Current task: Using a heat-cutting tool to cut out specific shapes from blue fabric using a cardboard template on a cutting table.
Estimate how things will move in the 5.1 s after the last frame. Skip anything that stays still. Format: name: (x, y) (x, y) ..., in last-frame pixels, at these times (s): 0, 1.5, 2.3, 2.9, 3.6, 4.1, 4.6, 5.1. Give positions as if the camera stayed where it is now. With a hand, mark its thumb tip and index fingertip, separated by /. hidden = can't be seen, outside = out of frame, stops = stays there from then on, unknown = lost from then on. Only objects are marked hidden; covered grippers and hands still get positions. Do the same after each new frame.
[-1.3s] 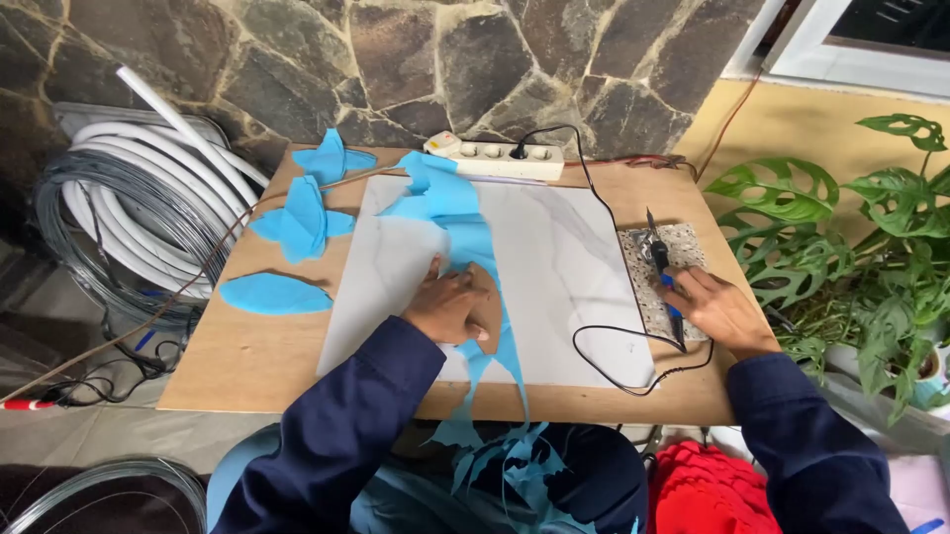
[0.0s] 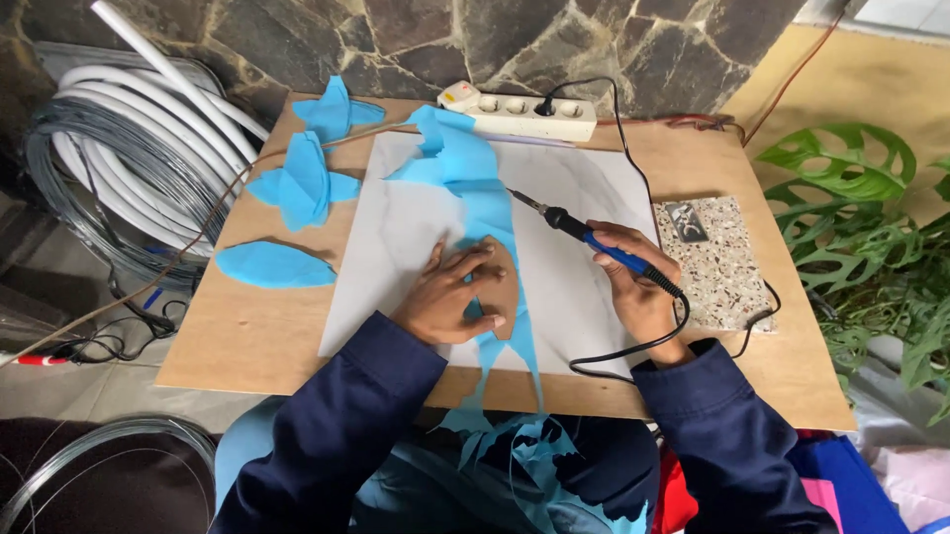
blue and black soldering iron: (594, 239) (577, 242) (571, 247) (576, 282) (565, 341) (550, 371) (538, 400) (529, 413)
right hand: (591, 250)/(592, 238) (573, 240)/(572, 234) (567, 245)/(567, 242) (569, 283)/(569, 281) (550, 335)/(549, 332) (543, 370)/(543, 361) (525, 396)/(529, 384) (517, 417)/(520, 403)

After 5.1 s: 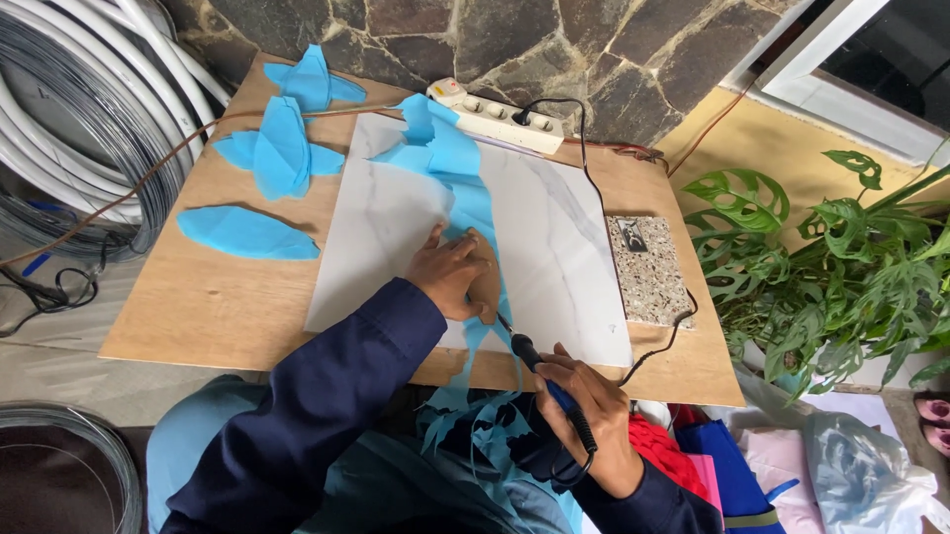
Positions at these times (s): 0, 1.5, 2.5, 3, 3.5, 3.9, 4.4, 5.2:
blue and black soldering iron: (548, 380) (567, 250) (569, 272) (572, 313) (564, 352) (561, 370) (574, 377) (602, 248)
right hand: (537, 384)/(539, 371) (555, 246)/(556, 238) (560, 267)/(555, 261) (563, 302)/(556, 299) (557, 349)/(551, 335) (563, 370)/(546, 353) (565, 374)/(558, 354) (582, 254)/(590, 236)

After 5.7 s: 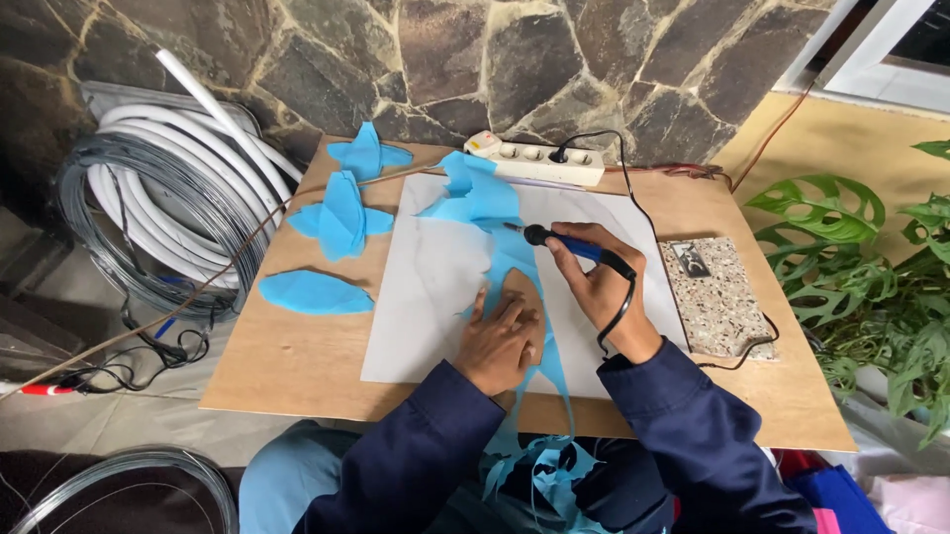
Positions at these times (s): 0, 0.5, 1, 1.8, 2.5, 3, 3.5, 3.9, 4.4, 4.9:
blue and black soldering iron: (567, 245) (532, 263) (518, 266) (508, 271) (509, 281) (515, 290) (517, 304) (520, 312) (530, 268) (522, 266)
right hand: (551, 243)/(558, 232) (517, 255)/(525, 255) (502, 258)/(514, 260) (493, 262)/(507, 270) (490, 271)/(504, 282) (498, 281)/(508, 290) (502, 293)/(506, 302) (508, 301)/(514, 314) (517, 258)/(526, 265) (510, 256)/(521, 265)

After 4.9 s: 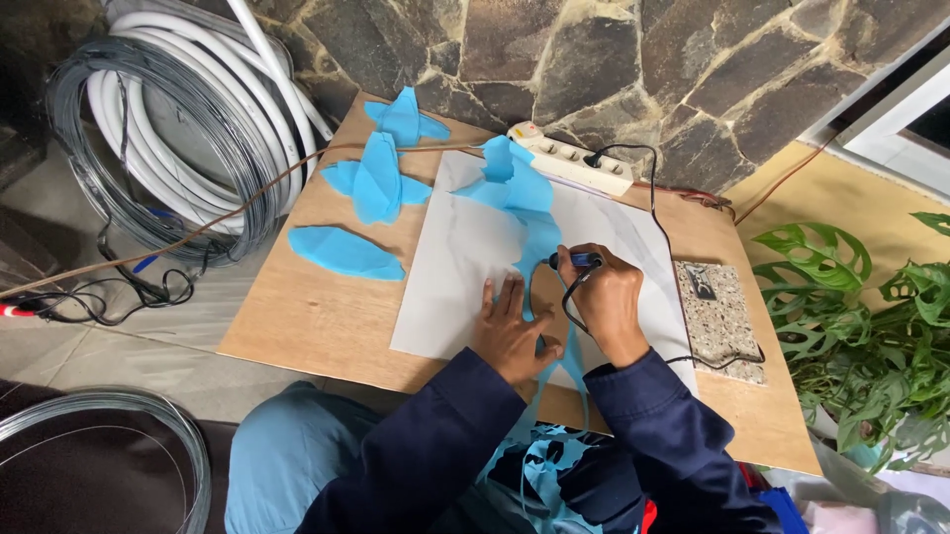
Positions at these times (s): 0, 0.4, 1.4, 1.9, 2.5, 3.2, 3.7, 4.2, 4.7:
blue and black soldering iron: (573, 261) (566, 265) (590, 300) (727, 351) (722, 405) (594, 349) (576, 341) (573, 348) (597, 373)
left hand: (561, 346)/(548, 316) (561, 346)/(550, 313) (562, 347)/(549, 318) (560, 351)/(550, 315) (509, 308)/(551, 307) (529, 312)/(549, 266) (529, 309)/(549, 262) (525, 313)/(546, 262) (513, 309)/(548, 294)
right hand: (563, 249)/(572, 260) (556, 252)/(567, 266) (574, 289)/(579, 296) (719, 344)/(720, 336) (714, 388)/(714, 382) (580, 336)/(584, 335) (565, 327)/(569, 326) (561, 334)/(567, 337) (586, 359)/(589, 361)

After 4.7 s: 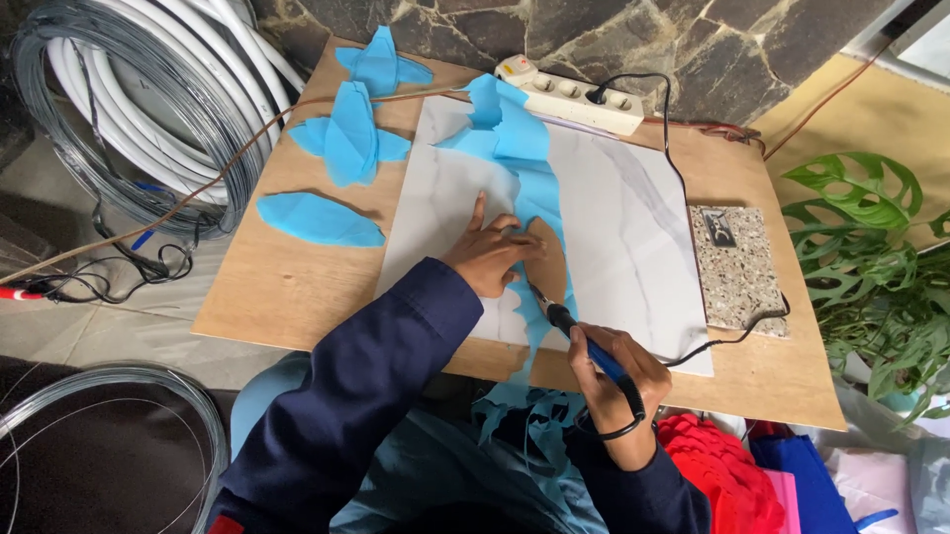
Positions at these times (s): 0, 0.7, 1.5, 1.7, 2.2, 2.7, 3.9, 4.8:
blue and black soldering iron: (588, 346) (607, 356) (628, 375) (635, 382) (641, 388) (652, 387) (669, 345) (688, 344)
left hand: (508, 272)/(546, 255) (521, 297)/(537, 275) (529, 312)/(536, 277) (527, 314)/(540, 273) (532, 328)/(541, 271) (532, 329)/(541, 271) (545, 327)/(547, 266) (544, 330)/(546, 266)
right hand: (575, 331)/(579, 333) (597, 341)/(599, 346) (620, 357)/(617, 366) (624, 366)/(625, 372) (630, 372)/(631, 379) (644, 367)/(642, 371) (655, 337)/(659, 341) (669, 333)/(671, 337)

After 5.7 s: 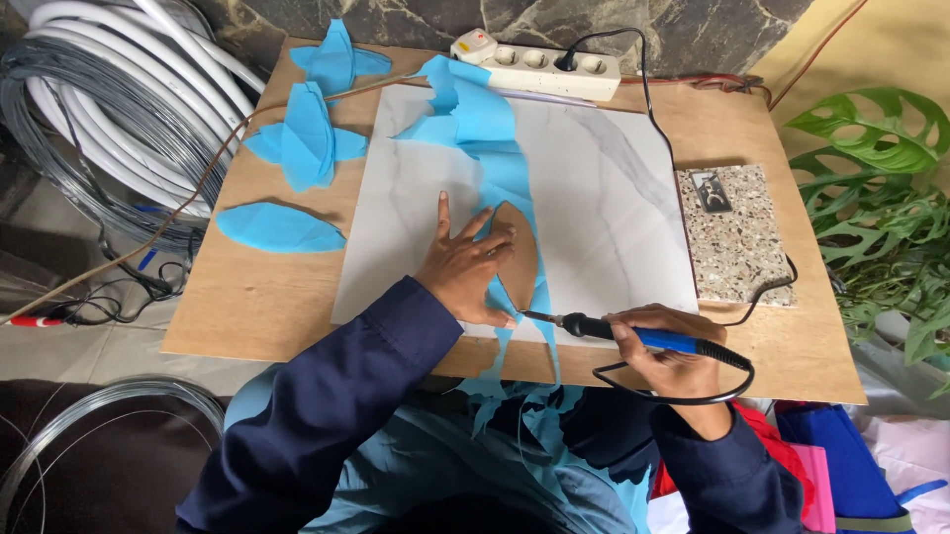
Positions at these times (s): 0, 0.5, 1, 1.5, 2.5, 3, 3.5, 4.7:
blue and black soldering iron: (632, 334) (663, 347) (614, 337) (589, 330) (568, 371) (642, 377) (741, 229) (734, 236)
left hand: (512, 320)/(513, 253) (516, 299)/(509, 253) (521, 285)/(518, 252) (519, 292)/(522, 261) stops
right hand: (612, 320)/(614, 327) (643, 332)/(649, 339) (597, 319)/(604, 324) (576, 312)/(579, 315) (551, 350)/(556, 354) (625, 356)/(629, 357) (742, 235)/(730, 221) (555, 319)/(558, 290)

